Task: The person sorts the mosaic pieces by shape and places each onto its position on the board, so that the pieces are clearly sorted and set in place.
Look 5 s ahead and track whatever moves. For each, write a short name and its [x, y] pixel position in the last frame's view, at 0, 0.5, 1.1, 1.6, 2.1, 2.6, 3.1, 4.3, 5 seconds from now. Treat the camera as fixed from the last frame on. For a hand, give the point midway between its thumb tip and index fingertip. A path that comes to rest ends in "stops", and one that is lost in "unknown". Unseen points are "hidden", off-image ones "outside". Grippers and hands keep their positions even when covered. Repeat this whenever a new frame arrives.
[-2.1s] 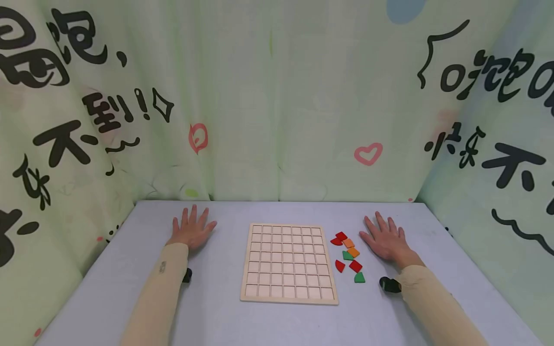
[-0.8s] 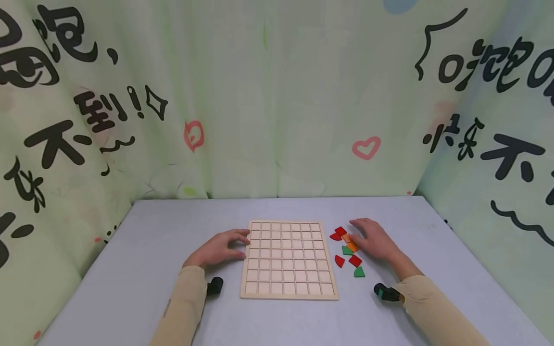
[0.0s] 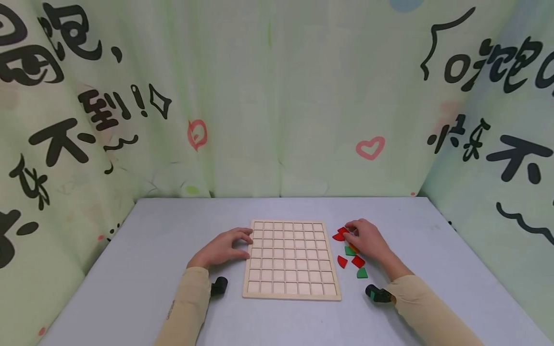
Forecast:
red square tile: [343, 232] [343, 230] [343, 227] [342, 222] [323, 223] [294, 235] [281, 240] stops
right hand: [350, 231] [349, 229] [348, 226] [346, 221] [328, 222] [299, 234] [287, 239] stops

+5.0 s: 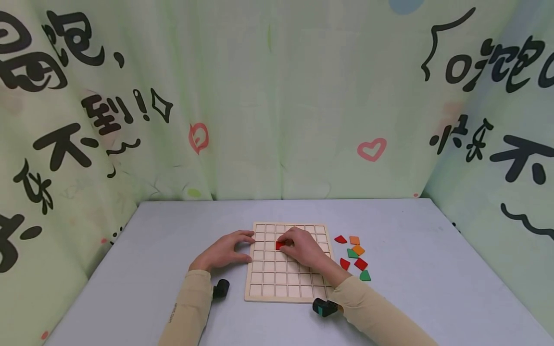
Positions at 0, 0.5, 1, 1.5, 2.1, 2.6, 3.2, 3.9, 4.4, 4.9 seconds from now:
right hand: [286, 243] [289, 237] [319, 225] [354, 231] [368, 235] [368, 245] [368, 247] [373, 250] [371, 250] [368, 240]

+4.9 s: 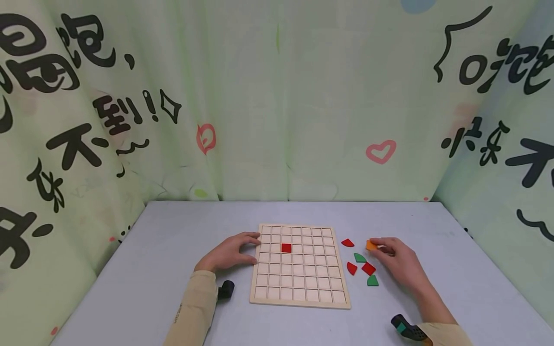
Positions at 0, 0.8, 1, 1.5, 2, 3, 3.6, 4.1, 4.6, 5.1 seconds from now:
yellow-orange square tile: [370, 246] [335, 238] [327, 237] [307, 239] [298, 248] stops
right hand: [375, 244] [341, 235] [333, 235] [313, 237] [304, 244] [304, 246] [303, 246] [304, 245] [311, 242] [343, 233]

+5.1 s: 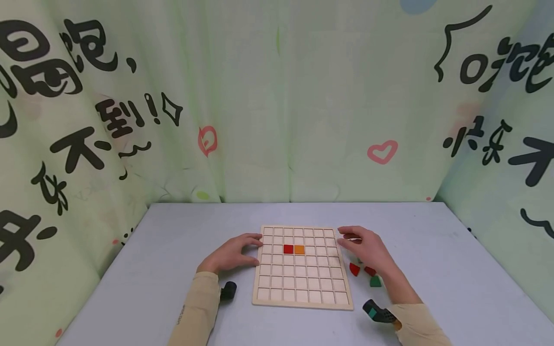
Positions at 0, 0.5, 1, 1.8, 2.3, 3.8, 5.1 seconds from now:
orange square tile: [375, 245] [375, 245] [375, 245] [375, 245] [375, 248] [370, 244] [323, 243]
right hand: [345, 233] [379, 240] [385, 246] [381, 244] [379, 246] [374, 243] [328, 241]

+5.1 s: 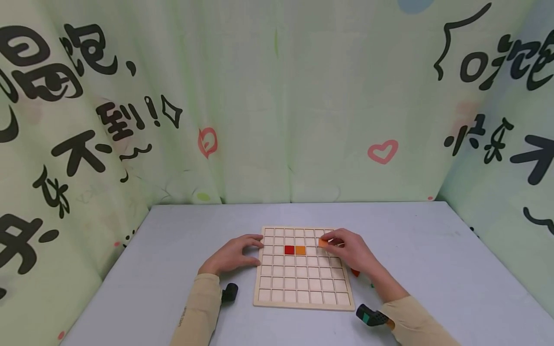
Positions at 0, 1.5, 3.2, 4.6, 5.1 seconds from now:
orange square tile: [324, 243] [312, 250] stops
right hand: [329, 241] [318, 247] [318, 247] [370, 246] [382, 253]

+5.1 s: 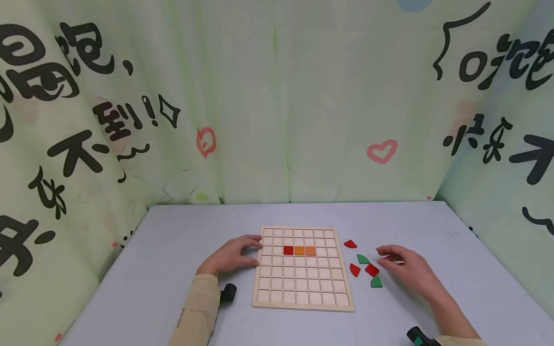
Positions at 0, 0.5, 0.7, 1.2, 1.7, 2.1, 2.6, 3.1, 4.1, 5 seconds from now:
red square tile: [372, 270] [372, 270] [372, 270] [371, 269] [374, 267] [377, 264] [377, 261] [377, 262] [374, 256] [343, 253]
right hand: [381, 253] [381, 256] [380, 259] [376, 265] [378, 264] [381, 261] [383, 260] [382, 260] [378, 255] [348, 251]

